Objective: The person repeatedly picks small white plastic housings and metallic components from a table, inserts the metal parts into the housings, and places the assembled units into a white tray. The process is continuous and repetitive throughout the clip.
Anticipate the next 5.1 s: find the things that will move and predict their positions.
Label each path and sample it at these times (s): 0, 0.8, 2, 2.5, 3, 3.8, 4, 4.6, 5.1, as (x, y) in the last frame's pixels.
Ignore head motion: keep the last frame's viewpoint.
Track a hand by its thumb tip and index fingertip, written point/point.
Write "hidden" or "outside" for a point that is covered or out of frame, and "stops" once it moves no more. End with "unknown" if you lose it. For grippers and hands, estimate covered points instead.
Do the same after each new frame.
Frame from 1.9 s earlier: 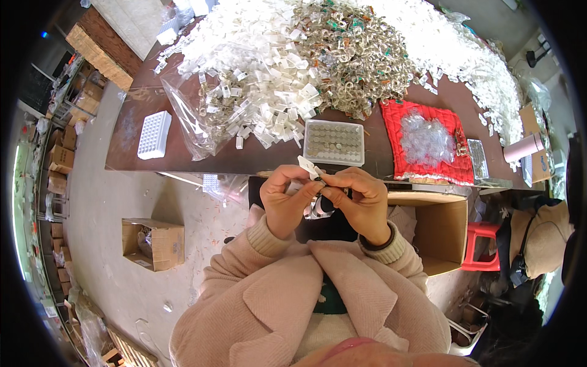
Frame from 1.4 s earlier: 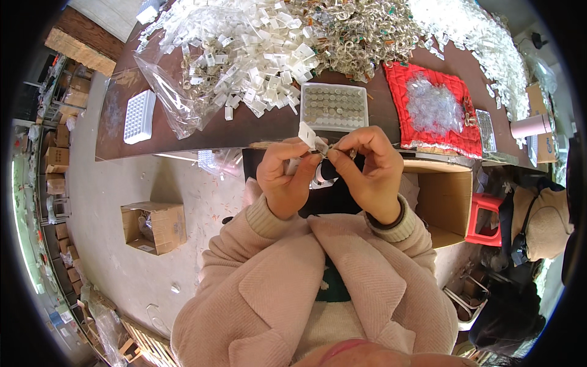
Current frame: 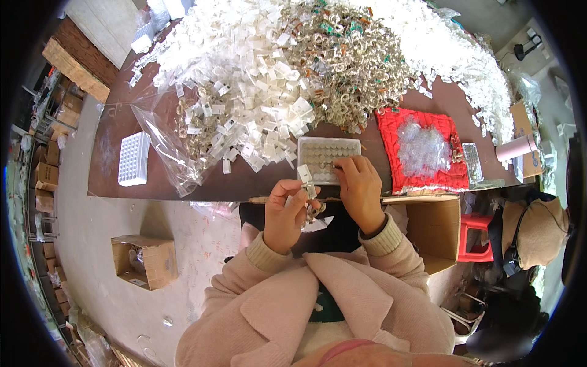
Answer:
white battery housings with coiled LED wires: (310, 192) (315, 198) (301, 192) (299, 191) (314, 199) (317, 210) (317, 210) (347, 219) (346, 215)
left hand: (301, 189)/(302, 184) (306, 198)/(307, 191) (292, 191)/(295, 186) (293, 192)/(295, 188) (304, 192)/(308, 192) (305, 202)/(312, 199) (306, 200)/(310, 202) (342, 210)/(346, 212) (338, 203)/(344, 208)
right hand: (339, 168)/(340, 163) (329, 195)/(323, 189) (311, 188)/(308, 185) (312, 199)/(308, 189) (326, 201)/(323, 188) (325, 213)/(323, 206) (326, 212)/(324, 207) (385, 200)/(387, 189) (407, 175)/(409, 173)

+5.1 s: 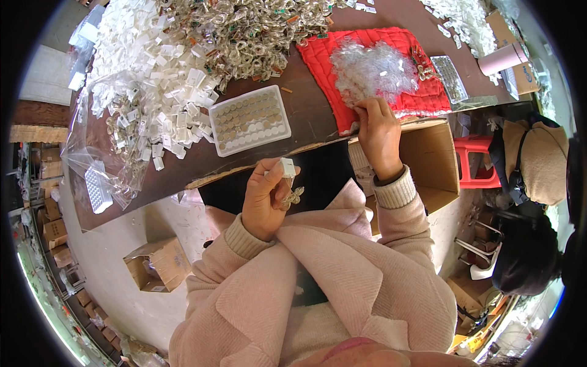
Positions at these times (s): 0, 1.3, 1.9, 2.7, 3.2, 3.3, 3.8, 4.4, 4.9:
white battery housings with coiled LED wires: (288, 174) (285, 177) (287, 179) (292, 181) (287, 185) (286, 185) (286, 183) (268, 182) (257, 188)
left hand: (273, 164)/(285, 167) (271, 167)/(282, 170) (274, 174)/(279, 170) (284, 174)/(288, 170) (274, 179)/(279, 176) (274, 180)/(279, 175) (277, 177)/(283, 173) (257, 178)/(262, 168) (250, 184)/(249, 175)
right hand: (360, 107)/(361, 105) (373, 89)/(370, 78) (371, 83)/(368, 77) (366, 100)/(360, 95) (376, 78)/(373, 72) (375, 76)/(373, 70) (375, 80)/(373, 74) (283, 173)/(275, 171) (272, 179)/(268, 177)

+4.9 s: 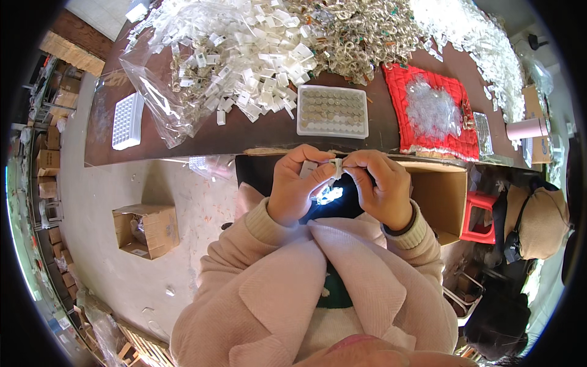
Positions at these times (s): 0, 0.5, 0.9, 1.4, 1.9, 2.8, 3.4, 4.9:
white battery housings with coiled LED wires: (334, 172) (290, 152) (279, 146) (296, 162) (293, 164) (297, 172) (301, 178) (301, 170)
small white hinged plastic housing: hidden hidden (290, 68) (293, 125) (286, 129) (295, 135) (302, 138) (326, 164)
coiled metallic LED wire: hidden hidden hidden hidden (328, 57) (373, 99) (370, 119) (336, 176)
left hand: (328, 166)/(328, 158) (282, 144)/(288, 136) (275, 130)/(278, 131) (287, 127)/(299, 125) (278, 132)/(288, 126) (286, 139)/(297, 133) (292, 143)/(304, 135) (330, 178)/(319, 161)
right hand: (350, 167)/(350, 164) (314, 118)/(314, 110) (290, 70)/(297, 64) (308, 136)/(303, 127) (332, 62)/(336, 55) (394, 92)/(395, 84) (378, 126)/(374, 111) (346, 181)/(340, 165)

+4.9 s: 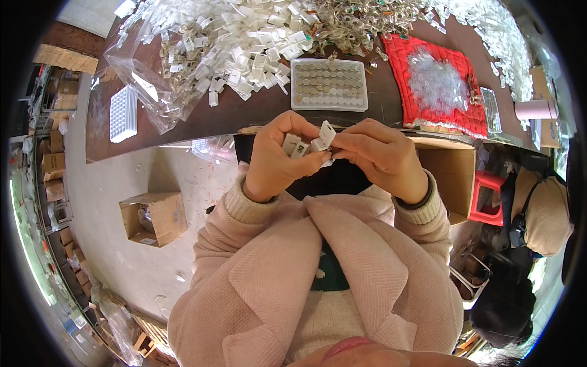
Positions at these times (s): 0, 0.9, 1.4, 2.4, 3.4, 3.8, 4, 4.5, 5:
white battery housings with coiled LED wires: (295, 147) (291, 151) (268, 147) (274, 143) (272, 143) (300, 152) (307, 152) (309, 153) (313, 156)
small white hinged plastic housing: (322, 139) (314, 139) (279, 131) (292, 126) (290, 115) (295, 118) (300, 118) (304, 115) (308, 113)
coiled metallic LED wire: (334, 151) (327, 148) (304, 133) (310, 147) (330, 144) (318, 150) (321, 152) (323, 152) (328, 151)
left hand: (327, 154)/(315, 136) (316, 149)/(304, 133) (289, 134)/(267, 127) (299, 141)/(293, 119) (290, 136)/(281, 125) (286, 128)/(285, 125) (293, 129)/(290, 123) (296, 128)/(294, 120) (303, 125)/(300, 118)
right hand: (344, 157)/(336, 140) (333, 154)/(328, 133) (313, 144)/(316, 119) (320, 143)/(316, 132) (307, 144)/(307, 127) (359, 104)/(357, 93) (357, 96)/(354, 87) (355, 93)/(358, 89) (366, 102)/(358, 92)

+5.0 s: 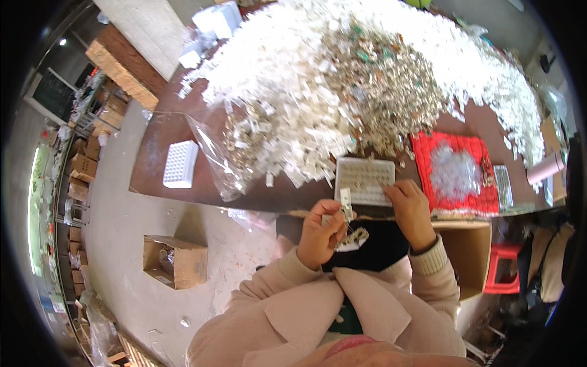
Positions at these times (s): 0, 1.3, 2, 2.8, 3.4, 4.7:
white battery housings with coiled LED wires: (347, 240) hidden (348, 240) (351, 244) (345, 250) (344, 259)
small white hinged plastic housing: (347, 205) (351, 201) (348, 202) (352, 210) (349, 210) (346, 224)
coiled metallic LED wire: (359, 237) hidden (359, 232) (363, 242) (352, 249) (356, 258)
right hand: (393, 196)/(388, 188) (360, 223)/(353, 207) (396, 188)/(396, 181) (367, 214)/(366, 210) (356, 230)/(353, 219) (355, 233)/(354, 225)

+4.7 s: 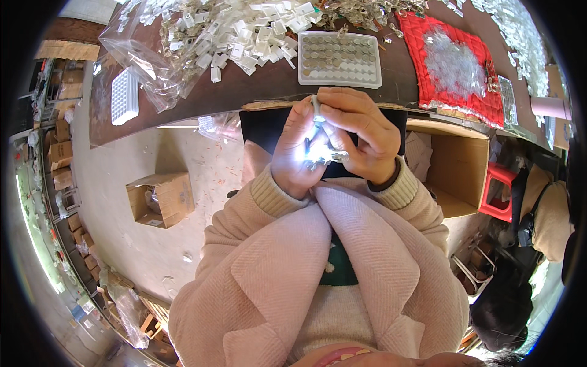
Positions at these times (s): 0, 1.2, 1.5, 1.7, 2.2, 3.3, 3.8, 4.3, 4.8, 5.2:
white battery housings with coiled LED wires: (321, 160) (341, 157) (345, 156) (342, 154) (338, 152) (331, 172) (308, 150) (279, 121) hidden hidden
small white hinged plastic housing: (317, 111) (349, 121) (349, 122) (351, 119) (336, 116) (336, 134) (308, 118) (272, 105) hidden hidden
coiled metallic LED wire: (337, 158) (352, 158) (355, 156) (356, 154) (353, 150) (347, 171) (322, 148) (288, 126) hidden hidden
small white hinged plastic housing: hidden hidden hidden hidden hidden hidden hidden (311, 13) (317, 48) (327, 100)
left hand: (306, 101)/(319, 100) (334, 118)/(347, 113) (342, 118)/(348, 115) (343, 114)/(349, 109) (325, 113)/(328, 106) (323, 134)/(325, 125) (299, 116)/(299, 105) (267, 79)/(279, 78) outside (315, 106)/(325, 96)
right hand: (330, 123)/(325, 110) (434, 88)/(435, 89) (422, 99)/(426, 86) (428, 94)/(425, 90) (359, 121)/(354, 113) (349, 134)/(348, 127) (320, 112)/(316, 106) (316, 7)/outside (346, 42)/(345, 31) (346, 75)/(341, 64)

